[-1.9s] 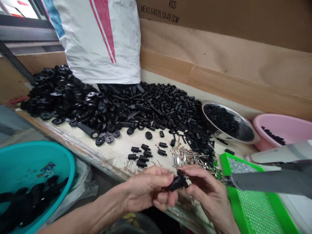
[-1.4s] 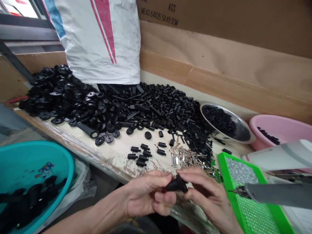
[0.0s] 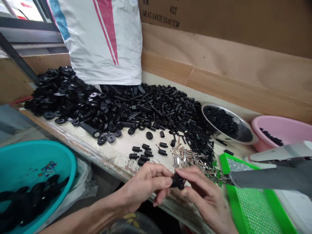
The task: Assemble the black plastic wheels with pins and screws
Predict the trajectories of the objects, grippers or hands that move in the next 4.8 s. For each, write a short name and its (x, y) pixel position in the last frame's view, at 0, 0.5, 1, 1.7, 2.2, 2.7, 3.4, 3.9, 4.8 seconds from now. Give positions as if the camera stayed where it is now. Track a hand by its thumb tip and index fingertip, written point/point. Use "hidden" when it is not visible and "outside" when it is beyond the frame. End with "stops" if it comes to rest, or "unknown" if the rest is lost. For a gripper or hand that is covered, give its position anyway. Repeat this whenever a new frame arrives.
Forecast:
black plastic wheel disc with metal pin: (179, 181) (178, 179) (178, 181) (176, 181) (176, 178) (174, 169) (176, 172) (176, 175) (175, 170)
black cylindrical peg: (173, 182) (170, 180) (171, 185) (170, 184) (169, 182) (166, 170) (170, 173) (169, 177) (167, 171)
left hand: (174, 180)/(175, 184) (178, 186)/(173, 179) (173, 178)/(175, 187) (170, 179)/(171, 186) (169, 174)/(169, 179) (172, 173)/(173, 174) (171, 171)/(171, 185) (169, 171)/(169, 187) (168, 174)/(172, 173)
right hand: (181, 186)/(175, 171) (181, 184)/(174, 171) (182, 186)/(174, 172) (181, 187)/(173, 173) (178, 184)/(172, 170) (176, 175)/(173, 162) (179, 180)/(175, 165) (178, 182)/(175, 167) (178, 175)/(174, 161)

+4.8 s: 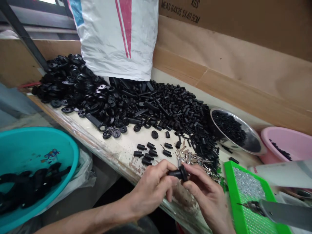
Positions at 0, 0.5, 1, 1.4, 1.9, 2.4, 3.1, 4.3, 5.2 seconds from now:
black plastic wheel disc with metal pin: (183, 173) (186, 174) (188, 181) (184, 174) (190, 180) (218, 192) (177, 188) (168, 166) (163, 170)
black cylindrical peg: (175, 174) (177, 174) (179, 184) (174, 176) (172, 181) (190, 185) (195, 182) hidden hidden
black cylindrical peg: hidden hidden hidden hidden hidden hidden hidden (152, 170) (153, 180)
left hand: (176, 177)/(180, 176) (180, 178)/(180, 181) (179, 177)/(182, 190) (179, 180)/(179, 183) (185, 187)/(184, 183) (192, 192)/(192, 170) (172, 192)/(176, 200) (149, 166)/(157, 168) (157, 173)/(158, 174)
right hand: (185, 179)/(182, 164) (188, 182)/(185, 167) (191, 188)/(186, 173) (187, 180)/(184, 166) (191, 187)/(188, 172) (223, 203)/(220, 186) (182, 195)/(179, 188) (174, 168)/(169, 163) (170, 171)/(162, 166)

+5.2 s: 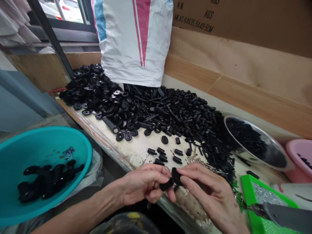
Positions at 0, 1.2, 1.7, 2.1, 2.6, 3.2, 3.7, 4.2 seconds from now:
black plastic wheel disc with metal pin: (176, 177) (186, 179) (186, 177) (188, 176) (189, 178) (190, 182) (192, 187) (189, 190)
black cylindrical peg: (166, 185) (174, 186) (176, 183) (178, 183) (181, 186) (183, 184) (185, 188) (179, 192)
left hand: (170, 179)/(171, 180) (178, 180)/(180, 181) (180, 178)/(180, 180) (183, 178)/(184, 178) (185, 181)/(186, 185) (185, 184)/(186, 184) (187, 188)/(185, 182) (183, 188)/(182, 185)
right hand: (184, 178)/(176, 172) (188, 183)/(188, 168) (189, 182)/(187, 168) (191, 180)/(189, 166) (193, 181)/(190, 169) (191, 187)/(189, 173) (195, 194)/(191, 180) (193, 197)/(188, 183)

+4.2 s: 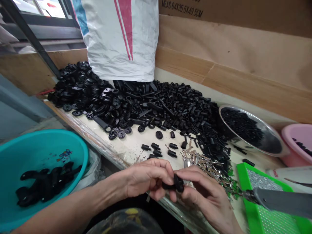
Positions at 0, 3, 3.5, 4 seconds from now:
black plastic wheel disc with metal pin: (179, 183) hidden (180, 171) (176, 170)
black cylindrical peg: (169, 186) hidden (171, 171) (169, 171)

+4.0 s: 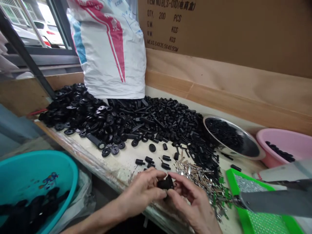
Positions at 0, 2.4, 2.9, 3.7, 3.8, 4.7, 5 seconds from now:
black plastic wheel disc with metal pin: (169, 183) (176, 162) (177, 179) (168, 180) (168, 182) (221, 227) outside
black cylindrical peg: (162, 185) (169, 162) (170, 178) hidden hidden hidden hidden
black plastic lever arm with ring end: hidden (142, 131) (163, 184) (160, 188) (160, 189) outside outside
gray electric screwdriver: (282, 202) (282, 202) (282, 202) (282, 202) (282, 202) (282, 202) outside
left hand: (164, 191)/(169, 185) (142, 136)/(145, 128) (170, 197)/(168, 169) (162, 192)/(165, 172) (161, 193)/(166, 171) (227, 224)/(217, 220) outside
right hand: (171, 189)/(167, 175) (178, 162)/(180, 162) (181, 185)/(180, 183) (171, 187)/(171, 174) (169, 189)/(170, 175) outside outside

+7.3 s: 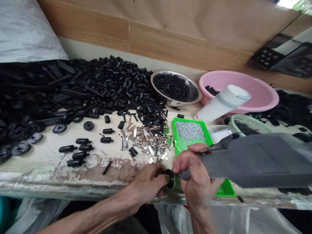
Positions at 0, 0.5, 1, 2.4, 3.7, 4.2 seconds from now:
gray electric screwdriver: (251, 161) (293, 178) (280, 176) (255, 174) hidden hidden
right hand: (189, 152)/(193, 148) (242, 161)/(244, 152) (235, 162)/(239, 154) (203, 167)/(205, 152) unknown

